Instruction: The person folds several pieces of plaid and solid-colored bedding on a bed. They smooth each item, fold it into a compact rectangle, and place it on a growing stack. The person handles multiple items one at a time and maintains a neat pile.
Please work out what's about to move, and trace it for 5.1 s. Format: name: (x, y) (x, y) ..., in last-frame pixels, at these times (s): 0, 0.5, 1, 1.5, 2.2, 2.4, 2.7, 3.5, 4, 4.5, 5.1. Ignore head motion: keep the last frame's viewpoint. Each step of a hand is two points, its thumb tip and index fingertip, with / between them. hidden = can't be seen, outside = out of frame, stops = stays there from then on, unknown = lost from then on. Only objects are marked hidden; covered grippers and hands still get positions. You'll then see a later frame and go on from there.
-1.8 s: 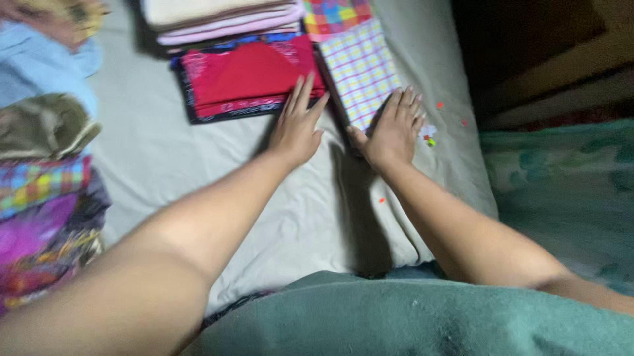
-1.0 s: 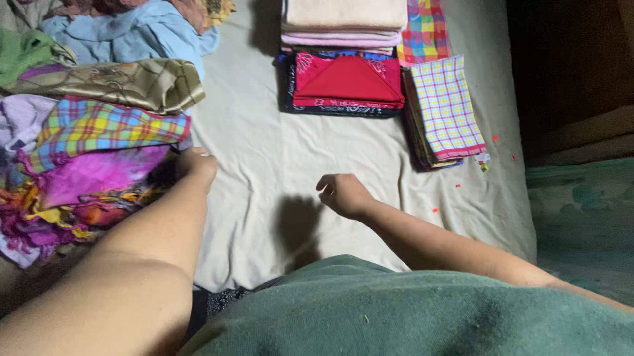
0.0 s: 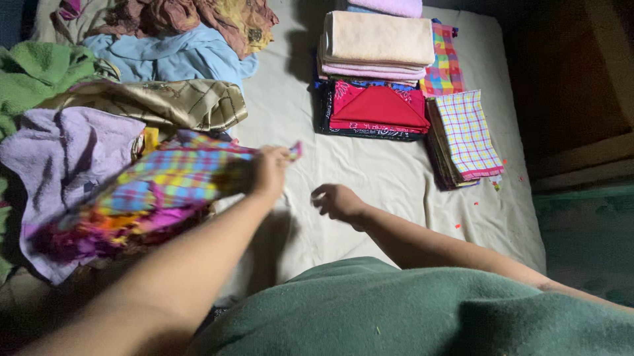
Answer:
yellow, blue and red plaid cloth: (173, 178) (204, 199) (315, 144) (340, 179) (311, 215) (309, 206) (321, 194) (343, 154) (338, 138) (335, 196) (335, 191)
left hand: (284, 159)/(292, 154) (321, 169)/(317, 159) (303, 183)/(296, 173) (272, 209)/(277, 212) (261, 223)/(248, 221) (257, 214)/(249, 218) (242, 180)/(241, 180) (242, 149)/(246, 150) (242, 146)/(243, 149) (244, 209)/(249, 209) (249, 199)/(250, 191)
right hand: (313, 197)/(311, 195) (333, 172)/(326, 171) (448, 117)/(441, 117) (447, 213)/(442, 211) (390, 217)/(405, 206) (381, 212)/(392, 209) (419, 177)/(414, 179) (453, 177)/(456, 183) (464, 190)/(461, 193) (431, 243)/(432, 240) (429, 246)/(430, 243)

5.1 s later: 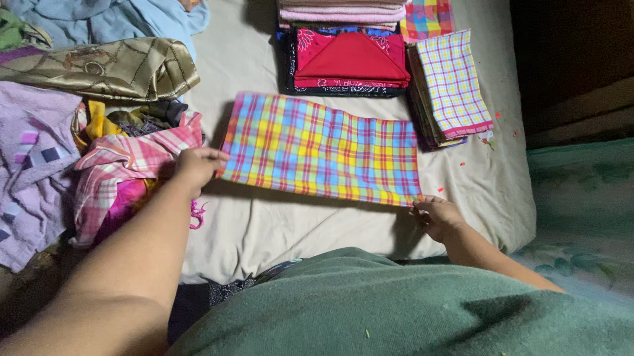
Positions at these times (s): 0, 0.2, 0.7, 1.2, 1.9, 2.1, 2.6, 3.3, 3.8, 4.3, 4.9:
yellow, blue and red plaid cloth: (322, 150) (318, 158) (318, 164) (287, 160) (319, 163) (322, 167) (317, 161) (320, 175) (316, 193) (316, 166) (316, 155)
left hand: (227, 163)/(228, 154) (229, 182)/(227, 170) (222, 189)/(227, 179) (266, 203)/(266, 195) (231, 203)/(220, 195) (232, 198)/(225, 194) (212, 194)/(205, 184) (213, 206)/(210, 198) (219, 229)/(213, 216) (207, 145)/(197, 140) (226, 164)/(216, 141)
right hand: (417, 202)/(418, 198) (411, 204)/(411, 202) (406, 203)/(407, 204) (337, 153)/(332, 136) (415, 188)/(417, 185) (417, 195)/(420, 198) (425, 191)/(425, 192) (425, 211)/(424, 213) (413, 227)/(416, 225) (433, 143)/(435, 139) (403, 180)/(404, 176)

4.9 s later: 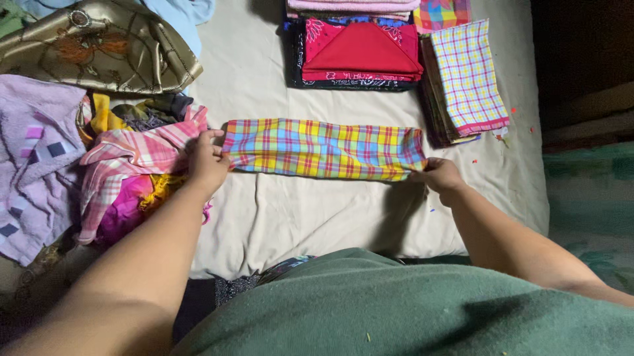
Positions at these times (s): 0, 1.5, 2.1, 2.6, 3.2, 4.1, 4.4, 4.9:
yellow, blue and red plaid cloth: (323, 149) (319, 150) (317, 89) (319, 158) (322, 159) (321, 156) (320, 148) (315, 149)
left hand: (231, 157)/(222, 133) (210, 111)/(212, 95) (193, 107)/(195, 97) (218, 200)/(216, 194) (269, 177)/(262, 157) (305, 158)/(302, 137) (275, 169)/(247, 143) (305, 140)/(288, 114)
right hand: (411, 176)/(413, 171) (425, 110)/(422, 117) (447, 124)/(437, 125) (416, 198)/(423, 199) (406, 167)/(416, 167) (357, 144)/(357, 125) (342, 152)/(345, 128) (311, 139)/(312, 114)

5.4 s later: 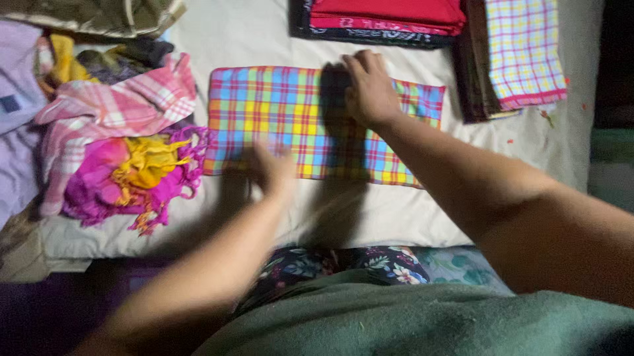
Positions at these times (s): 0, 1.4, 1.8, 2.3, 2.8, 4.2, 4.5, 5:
yellow, blue and red plaid cloth: (319, 124) (306, 125) (306, 127) (309, 116) (314, 147) (327, 95) (327, 95) (328, 113)
left hand: (285, 148)/(264, 137) (265, 184)/(249, 164) (272, 140)/(253, 116) (260, 141)/(259, 123) (274, 195)/(274, 177) (315, 92)/(286, 56) (328, 125)/(314, 90) (291, 175)/(289, 153)
right hand: (351, 93)/(345, 60) (356, 163)/(358, 153) (354, 131)/(372, 119) (371, 118)/(384, 92) (365, 189)/(362, 183) (338, 84)/(354, 52) (332, 125)/(339, 92) (361, 181)/(357, 149)

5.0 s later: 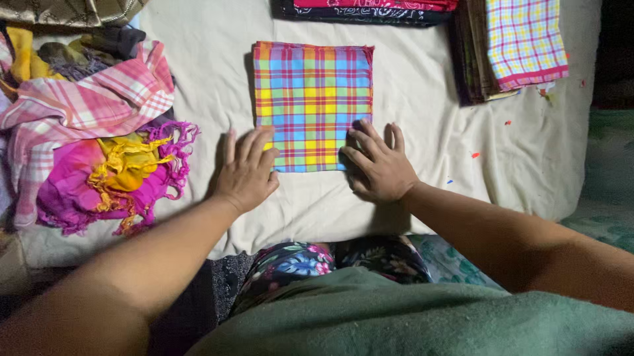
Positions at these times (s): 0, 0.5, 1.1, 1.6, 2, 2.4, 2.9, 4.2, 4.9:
yellow, blue and red plaid cloth: (313, 108) (310, 82) (306, 59) (308, 69) (305, 72) (305, 72) (307, 78) (546, 15) (561, 6)
left hand: (277, 174)/(273, 151) (268, 88)/(267, 94) (250, 33)/(234, 23) (256, 58)/(255, 54) (297, 75)/(276, 36) (270, 77)/(239, 36) (258, 88)/(230, 68) outside (523, 49)/outside
right hand: (352, 179)/(347, 145) (359, 93)/(355, 91) (366, 47)/(377, 31) (364, 54)/(372, 28) (311, 79)/(321, 40) (328, 81)/(356, 42) (354, 67)/(380, 50) (540, 80)/(549, 74) (484, 71)/(562, 27)

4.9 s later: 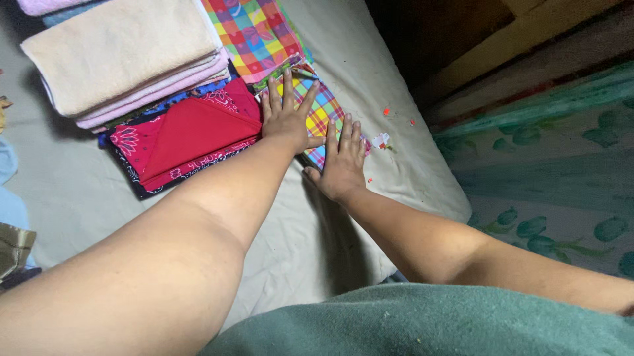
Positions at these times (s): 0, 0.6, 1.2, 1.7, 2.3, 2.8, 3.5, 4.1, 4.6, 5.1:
yellow, blue and red plaid cloth: (319, 116) (299, 129) stops
pink and white plaid cloth: outside outside outside outside (44, 349) (129, 272) (161, 248) (216, 272) (211, 252) (215, 258)
left hand: (323, 144)/(316, 82) (290, 167)/(287, 136) (154, 302)/(130, 285) (70, 307)/(72, 292) (150, 278)/(130, 278) (73, 233)/(80, 233) (116, 310)/(133, 288) (164, 310)/(167, 303) (110, 240)/(108, 239) (164, 329)/(118, 301)
right hand: (306, 172)/(335, 121) (298, 187)/(329, 126) (192, 285)/(189, 254) (172, 311)/(167, 283) (183, 273)/(177, 243) (197, 218)/(190, 194) (284, 217)/(291, 222) (326, 235)/(332, 231) (286, 182)/(283, 188) (301, 239)/(321, 223)

